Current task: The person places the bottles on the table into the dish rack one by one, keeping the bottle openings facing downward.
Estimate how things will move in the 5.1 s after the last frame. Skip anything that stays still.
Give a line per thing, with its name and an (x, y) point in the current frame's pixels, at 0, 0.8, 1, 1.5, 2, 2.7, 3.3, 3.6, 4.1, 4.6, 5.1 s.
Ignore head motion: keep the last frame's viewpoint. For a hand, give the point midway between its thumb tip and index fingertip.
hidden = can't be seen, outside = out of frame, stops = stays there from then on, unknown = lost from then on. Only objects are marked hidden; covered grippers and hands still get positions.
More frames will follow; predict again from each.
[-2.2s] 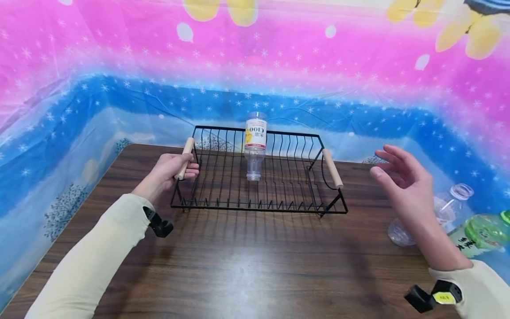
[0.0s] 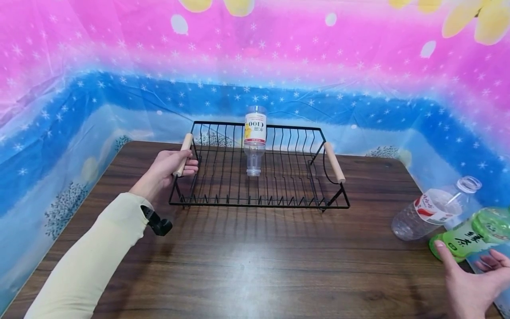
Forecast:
green tea bottle: (473, 235) (473, 235) (473, 235) (473, 235) (473, 235) (460, 233) (469, 235) (483, 234) (489, 229) (478, 218) (449, 197)
right hand: (451, 239) (462, 238) (462, 236) (466, 235) (462, 230) (460, 231) (465, 228) (470, 229) (481, 215) (474, 206) (438, 191)

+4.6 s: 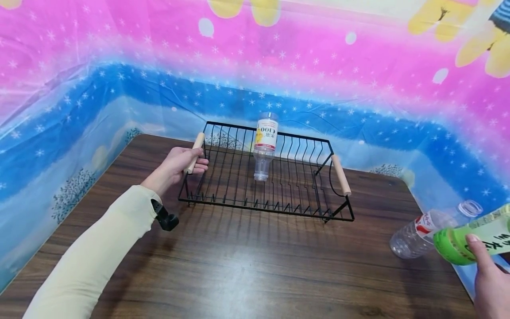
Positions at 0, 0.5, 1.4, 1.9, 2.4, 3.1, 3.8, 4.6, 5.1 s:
green tea bottle: (486, 237) (462, 213) (407, 173) (391, 169) (376, 166) (349, 166) (327, 168) (313, 170) (309, 168)
left hand: (200, 151) (200, 151) (195, 149) (183, 143) (175, 135) (228, 133) (294, 130) (322, 153) (311, 161)
right hand: (477, 228) (443, 210) (380, 180) (366, 178) (354, 176) (331, 176) (313, 176) (300, 174) (297, 173)

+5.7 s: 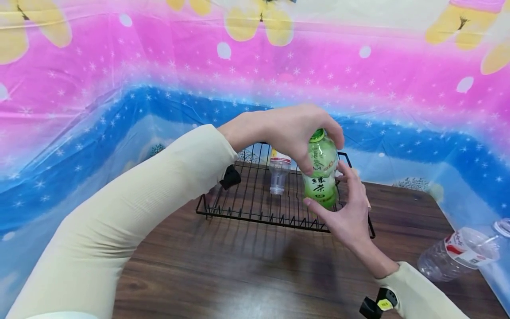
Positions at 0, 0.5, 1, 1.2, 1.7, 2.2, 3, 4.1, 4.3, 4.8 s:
green tea bottle: (320, 174) (319, 152) (323, 127) (323, 120) (316, 108) (308, 122) (319, 154) (334, 155) (340, 153) (357, 149)
left hand: (318, 163) (313, 147) (311, 127) (308, 120) (292, 118) (278, 141) (290, 179) (264, 174) (245, 154) (208, 134)
right hand: (314, 179) (328, 179) (327, 177) (326, 173) (333, 163) (334, 157) (339, 130) (348, 130) (353, 128) (371, 125)

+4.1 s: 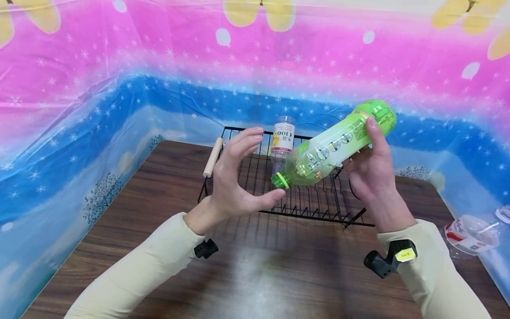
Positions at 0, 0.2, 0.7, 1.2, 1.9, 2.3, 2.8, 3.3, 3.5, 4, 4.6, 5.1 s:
green tea bottle: (338, 144) (344, 143) (361, 138) (371, 133) (369, 128) (363, 128) (350, 133) (335, 138) (334, 140) (327, 144) (322, 147) (320, 148)
left hand: (267, 164) (247, 144) (208, 124) (201, 131) (208, 143) (214, 147) (214, 152) stops
right hand: (352, 118) (357, 116) (376, 113) (387, 105) (383, 102) (376, 102) (353, 108) (335, 113) (332, 114) (326, 117) (318, 120) (318, 121)

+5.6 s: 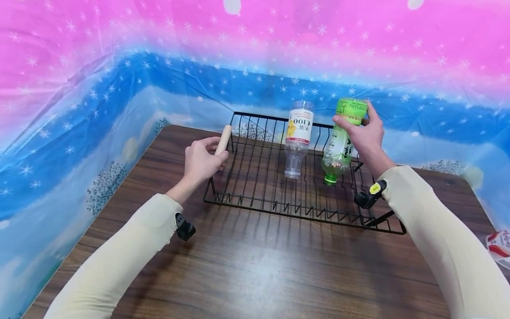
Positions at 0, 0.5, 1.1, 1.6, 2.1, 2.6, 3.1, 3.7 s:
right hand: (341, 109) (334, 110) (331, 113) (332, 113) (337, 110) (347, 102) (361, 95) (396, 99)

